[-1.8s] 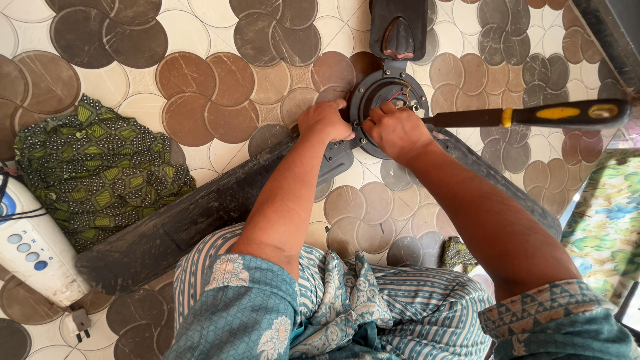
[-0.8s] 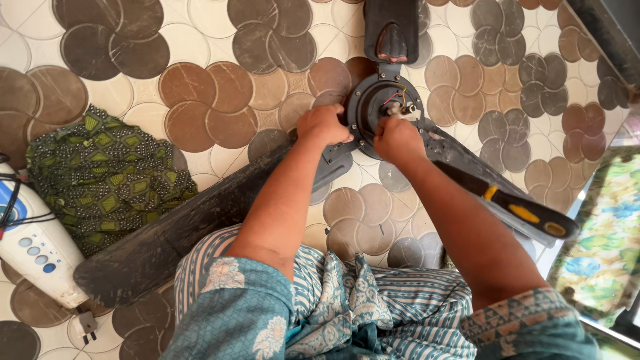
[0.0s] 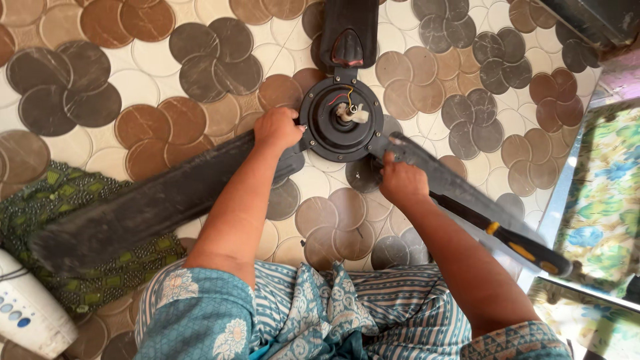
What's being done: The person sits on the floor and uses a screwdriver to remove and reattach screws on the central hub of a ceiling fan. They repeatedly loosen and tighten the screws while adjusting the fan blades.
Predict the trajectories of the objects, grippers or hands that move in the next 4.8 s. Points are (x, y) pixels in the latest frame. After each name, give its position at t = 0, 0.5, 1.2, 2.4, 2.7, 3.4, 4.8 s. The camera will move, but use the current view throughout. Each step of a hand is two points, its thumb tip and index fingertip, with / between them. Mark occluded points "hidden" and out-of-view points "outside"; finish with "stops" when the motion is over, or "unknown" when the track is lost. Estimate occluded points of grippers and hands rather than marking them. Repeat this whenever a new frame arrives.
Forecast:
black three-blade ceiling fan: (341, 117) (344, 112) (336, 111) (351, 74) (331, 56) (303, 101) (298, 107)
long screwdriver with black and yellow handle: (484, 223) (519, 262) (589, 271) hidden hidden (510, 190) (468, 160)
left hand: (304, 128)/(297, 119) (321, 145)/(315, 133) (408, 191)/(407, 193) (321, 138)/(305, 145) (286, 122)/(259, 113) (191, 139)/(185, 108) (340, 144)/(308, 148)
right hand: (379, 173)/(390, 158) (403, 227)/(434, 189) (486, 197)/(499, 186) (359, 311)/(362, 311) (334, 225)/(336, 213) (387, 162)/(402, 143) (386, 140)/(379, 136)

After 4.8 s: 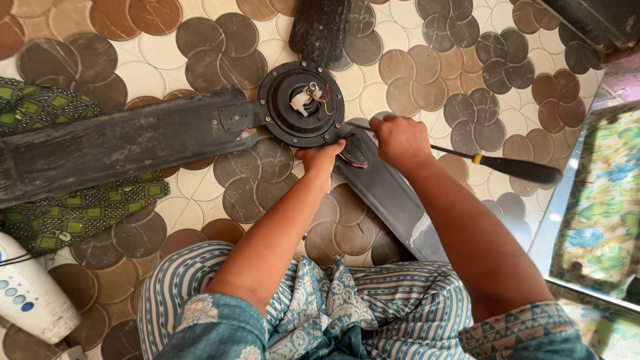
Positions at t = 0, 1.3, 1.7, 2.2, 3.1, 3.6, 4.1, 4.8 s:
long screwdriver with black and yellow handle: (466, 156) (438, 105) (447, 96) (433, 101) (406, 109) (405, 109) (405, 108) hidden
left hand: (340, 141)/(309, 145) (546, 88)/(541, 81) (569, 61)/(539, 84) (500, 70)/(514, 73) (470, 96)/(499, 76) (519, 48)/(450, 78) (537, 76)/(469, 106) (500, 23)/(461, 67)
right hand: (384, 136)/(377, 132) (347, 127)/(342, 113) (355, 144)/(360, 120) (392, 83)/(400, 67) (415, 67)/(417, 68) (382, 81)/(392, 68) (392, 86)/(401, 65) (373, 76)/(387, 56)

